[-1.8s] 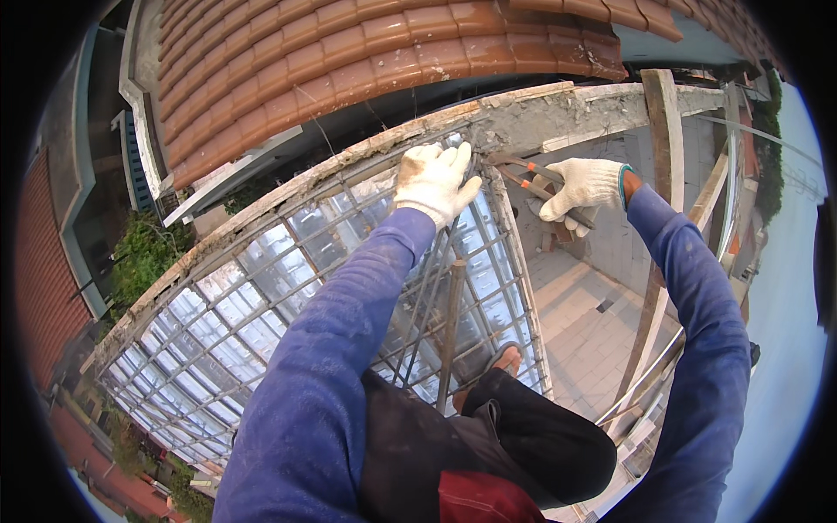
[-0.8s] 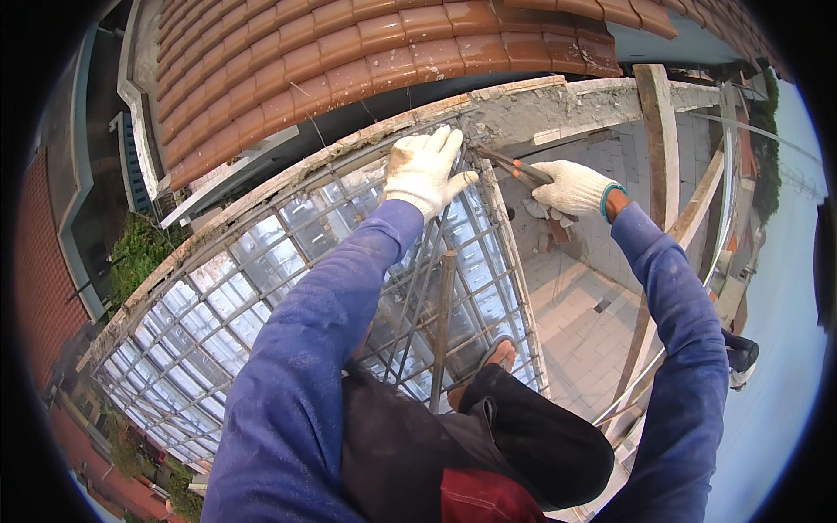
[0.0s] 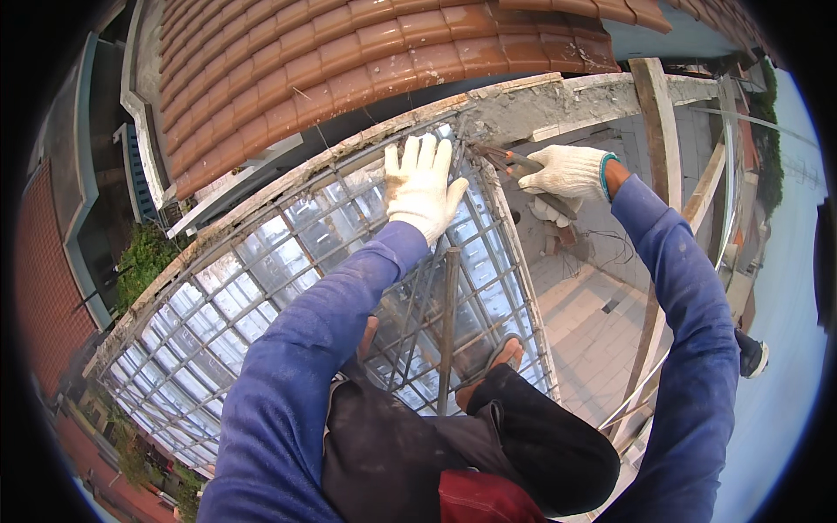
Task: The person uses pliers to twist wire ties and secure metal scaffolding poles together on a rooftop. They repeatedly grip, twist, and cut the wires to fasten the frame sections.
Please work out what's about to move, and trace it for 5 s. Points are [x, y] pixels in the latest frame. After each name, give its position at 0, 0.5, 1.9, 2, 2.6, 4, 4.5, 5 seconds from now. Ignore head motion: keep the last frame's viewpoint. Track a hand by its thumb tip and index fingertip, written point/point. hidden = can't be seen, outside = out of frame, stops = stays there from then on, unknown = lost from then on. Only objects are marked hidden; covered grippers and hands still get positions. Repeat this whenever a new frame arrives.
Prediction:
metal pliers with orange bands: [521, 167] [524, 168] [528, 152] [527, 151] [525, 162] [525, 178] [525, 187] [529, 176]
right hand: [521, 184]/[520, 177] [523, 189]/[535, 201] [541, 168]/[559, 167] [540, 167]/[559, 164] [543, 186]/[545, 149] [537, 192]/[554, 182] [544, 206]/[542, 168] [539, 190]/[547, 175]

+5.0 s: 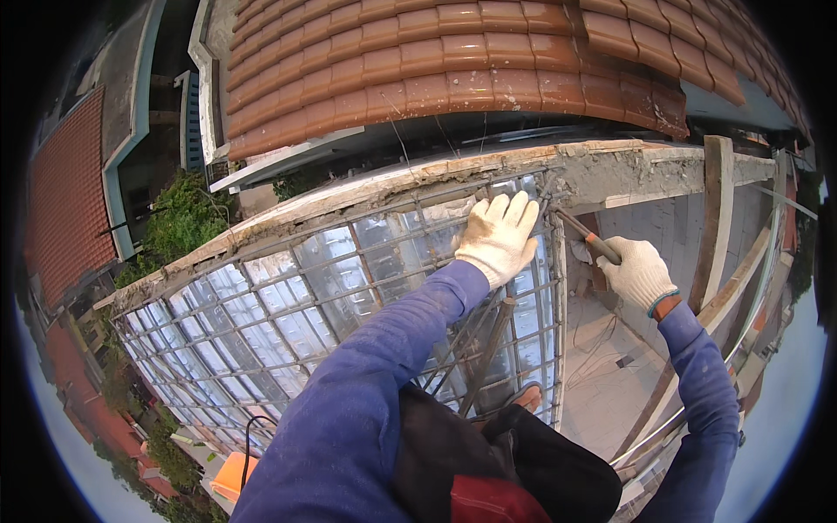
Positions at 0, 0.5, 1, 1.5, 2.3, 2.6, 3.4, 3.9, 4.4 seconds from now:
metal pliers with orange bands: [591, 238] [560, 292] [509, 375] [482, 395] [564, 473] [487, 468] [485, 445] stops
left hand: [529, 242]/[531, 206] [524, 239]/[528, 200] [483, 372]/[509, 374] [489, 237]/[489, 233] [477, 281]/[459, 270] [483, 273]/[458, 258] [478, 252]/[460, 235] [474, 242]/[451, 220] [481, 274]/[465, 256]
right hand: [601, 263]/[612, 248] [563, 300]/[556, 313] [508, 394]/[498, 389] [482, 421]/[469, 383] [534, 483]/[537, 476] [464, 461]/[468, 464] [434, 447]/[440, 445] [360, 450]/[379, 447] [365, 478]/[365, 475]

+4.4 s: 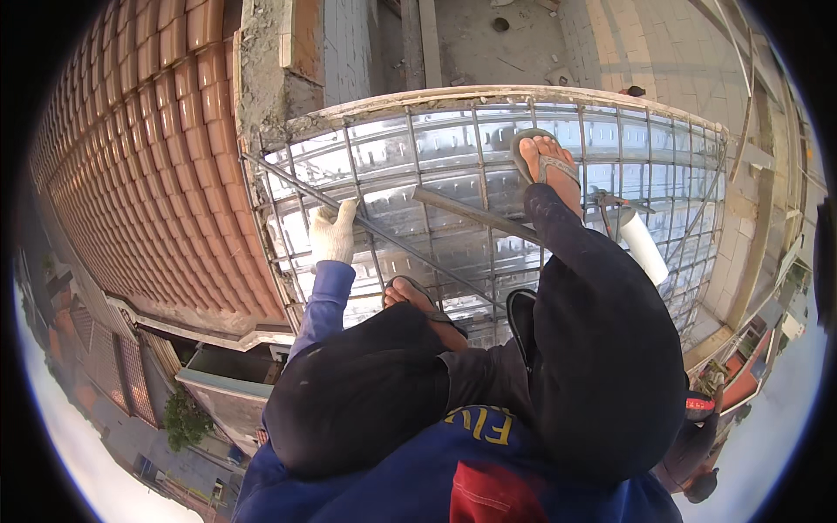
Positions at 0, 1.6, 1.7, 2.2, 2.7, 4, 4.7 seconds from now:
thin length of tie wire: hidden [333, 237] [335, 238] [346, 275] [344, 288] [379, 243] [326, 253]
left hand: [352, 200]/[341, 210] [336, 251]/[338, 217] [339, 251]/[345, 221] [258, 289]/[265, 275] [254, 314]/[252, 308] [274, 274]/[277, 260] [326, 283]/[333, 270]
right hand: [587, 360]/[590, 353] [310, 211]/[333, 229] [311, 212]/[334, 228] [443, 245]/[456, 237] [445, 221]/[445, 216] [408, 122]/[421, 112] [317, 231]/[318, 219]

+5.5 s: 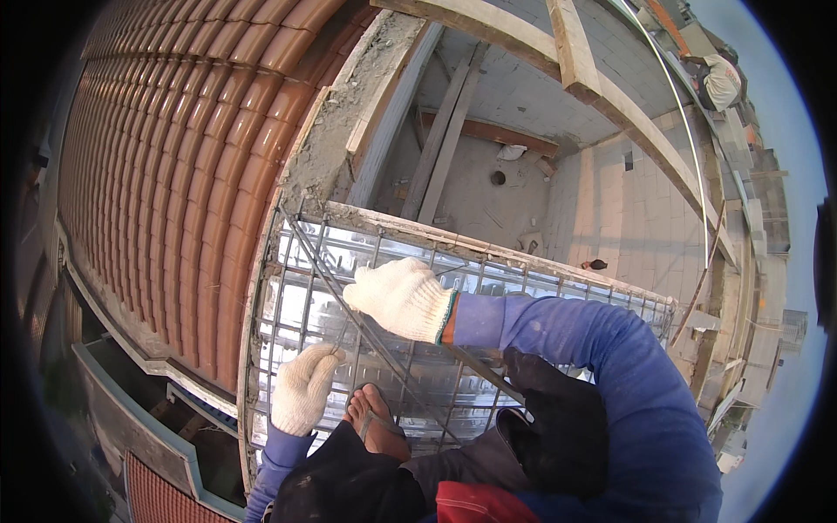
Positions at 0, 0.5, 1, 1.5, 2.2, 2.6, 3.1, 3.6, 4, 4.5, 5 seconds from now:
thin length of tie wire: [345, 327] [334, 350] [339, 333] [328, 319] [335, 311] [349, 322] [365, 311] [385, 328] [374, 336] [362, 326] [346, 331]
left hand: [323, 356]/[327, 350] [337, 355]/[335, 345] [327, 343]/[330, 335] [322, 336]/[329, 327] [321, 335]/[325, 325] [348, 344]/[346, 332] [356, 339]/[342, 335] [383, 332]/[351, 310] [359, 334]/[353, 323] [345, 336]/[345, 330] [334, 338]/[329, 332]
right hand: [365, 317]/[361, 308] [353, 350]/[359, 347] [362, 352]/[353, 325] [359, 331]/[349, 319] [355, 314]/[346, 304] [351, 309]/[350, 308] [383, 279]/[390, 279] [394, 314]/[390, 317] [385, 325]/[376, 327] [377, 329]/[372, 333] [358, 335]/[358, 337]

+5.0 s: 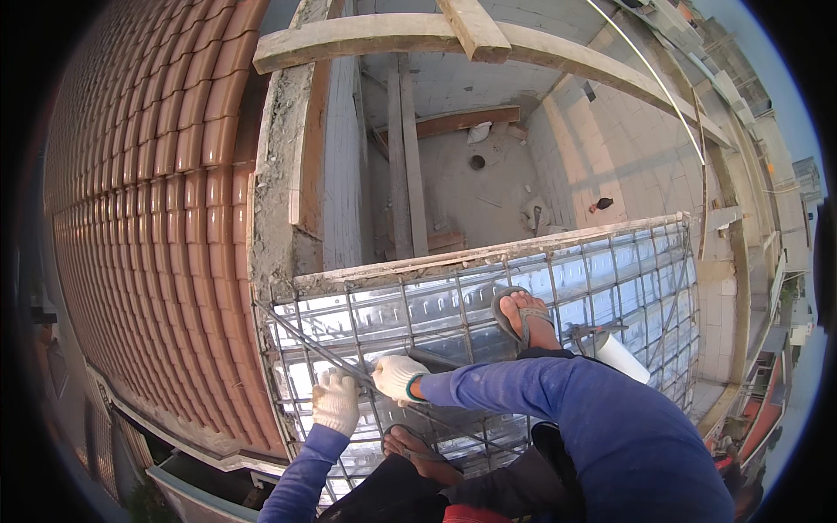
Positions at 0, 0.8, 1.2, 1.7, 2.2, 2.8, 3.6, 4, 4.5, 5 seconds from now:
thin length of tie wire: [365, 380] [369, 376] [370, 376] [378, 388] [380, 388] [379, 378] [375, 380] [382, 374] [373, 369] [371, 375]
left hand: [357, 390]/[350, 386] [359, 385]/[355, 386] [359, 391]/[355, 396] [369, 385]/[364, 391] [369, 383]/[363, 392] [369, 378]/[362, 387] [373, 387]/[364, 371] [378, 375]/[374, 368] [383, 371]/[373, 368] [385, 372]/[362, 373]
right hand: [377, 380]/[378, 381] [391, 382]/[393, 377] [385, 383]/[388, 378] [385, 389]/[396, 396] [385, 387]/[390, 382] [381, 379]/[381, 378] [378, 385]/[379, 375] [386, 381]/[388, 377] [367, 367]/[363, 361] [384, 367]/[380, 368]

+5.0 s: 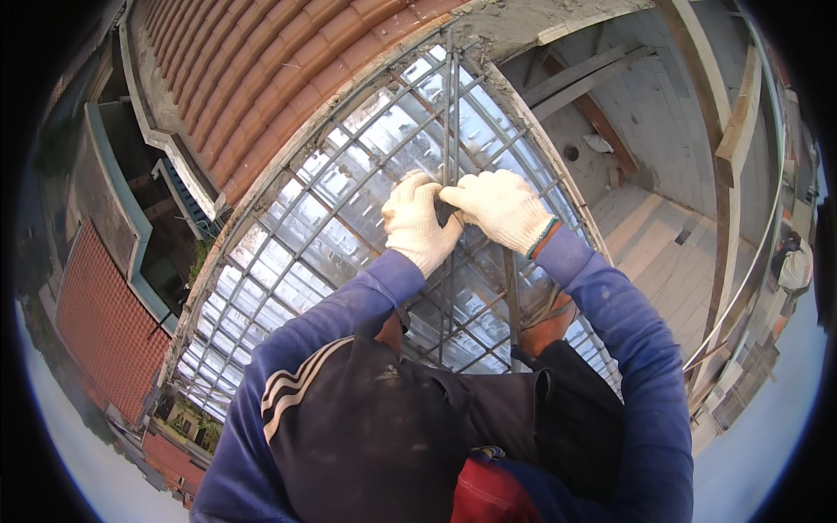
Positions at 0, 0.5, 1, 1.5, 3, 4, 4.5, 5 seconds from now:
short rusty metal pipe: [513, 298] [513, 298] [513, 298] [513, 298] [541, 315] [560, 358] [532, 396] [532, 396]
left hand: [455, 211]/[439, 189] [458, 216]/[447, 197] [453, 217]/[444, 196] [453, 218]/[441, 199] [442, 202]/[415, 185] [437, 182]/[414, 171] [424, 174]/[401, 162] [422, 177]/[402, 177]
right hand: [468, 209]/[463, 204] [465, 204]/[466, 201] [455, 205]/[463, 205] [474, 197]/[472, 208] [519, 314]/[529, 310] [528, 360]/[524, 359] [498, 397]/[500, 398] [537, 362]/[561, 354]

